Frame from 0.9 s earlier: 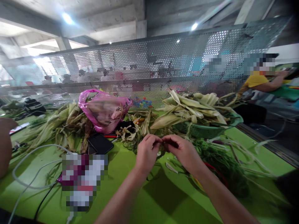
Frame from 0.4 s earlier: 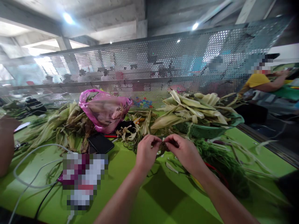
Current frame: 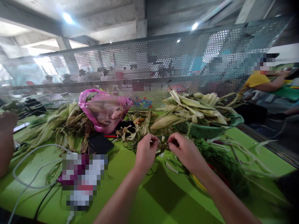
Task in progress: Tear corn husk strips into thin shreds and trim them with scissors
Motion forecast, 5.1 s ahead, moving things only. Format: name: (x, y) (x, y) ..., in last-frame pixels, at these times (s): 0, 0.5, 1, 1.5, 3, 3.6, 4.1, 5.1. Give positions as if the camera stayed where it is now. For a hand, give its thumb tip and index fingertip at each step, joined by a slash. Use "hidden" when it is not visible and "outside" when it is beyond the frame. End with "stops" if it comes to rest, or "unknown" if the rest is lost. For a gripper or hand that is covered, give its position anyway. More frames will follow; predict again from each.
small bundle of corn husk strips: (162, 146) (160, 146) (161, 145) (160, 145) (156, 144) (154, 145) stops
scissors with yellow and red handles: (195, 172) (195, 172) (195, 172) (195, 172) (195, 172) (195, 172) (197, 165) (198, 164)
left hand: (157, 142)/(158, 143) (157, 140)/(156, 141) (166, 145)/(160, 139) (166, 143)/(163, 143) (162, 143)/(161, 145) (161, 142)/(159, 144) (157, 140)/(154, 141) (156, 140)/(155, 143)
right hand: (170, 144)/(169, 143) (167, 141)/(165, 138) (165, 142)/(165, 139) (165, 140)/(166, 138) (165, 140)/(164, 140) (180, 143)/(179, 143) (204, 172)/(194, 155) (201, 169)/(198, 154)

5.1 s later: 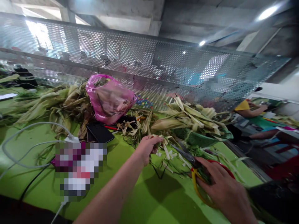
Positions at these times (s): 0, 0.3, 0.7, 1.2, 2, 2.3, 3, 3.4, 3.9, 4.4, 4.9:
small bundle of corn husk strips: (160, 142) (160, 142) (161, 144) (161, 143) (161, 143) (162, 143) (162, 138) (170, 140) (175, 146) (176, 147) (170, 147)
scissors with yellow and red handles: (198, 167) (195, 164) (191, 162) (192, 164) (192, 163) (192, 163) (201, 162) (188, 145) (197, 147) (193, 143) (190, 148)
left hand: (164, 139)/(161, 141) (166, 140)/(162, 143) (168, 145)/(168, 146) (167, 143)/(166, 144) (168, 144)/(167, 144) (168, 145)/(169, 144) (165, 143)/(167, 138) (163, 145)/(172, 141) (181, 148)/(175, 148) (188, 152)/(183, 149) (182, 151)/(174, 147)
right hand: (198, 172)/(197, 158) (195, 170)/(193, 155) (192, 169)/(189, 153) (193, 171)/(190, 156) (195, 170)/(191, 156) (195, 170)/(191, 157) (193, 162)/(191, 153) (178, 140)/(178, 136) (183, 145)/(184, 137) (179, 146)/(181, 138) (178, 147)/(179, 139)

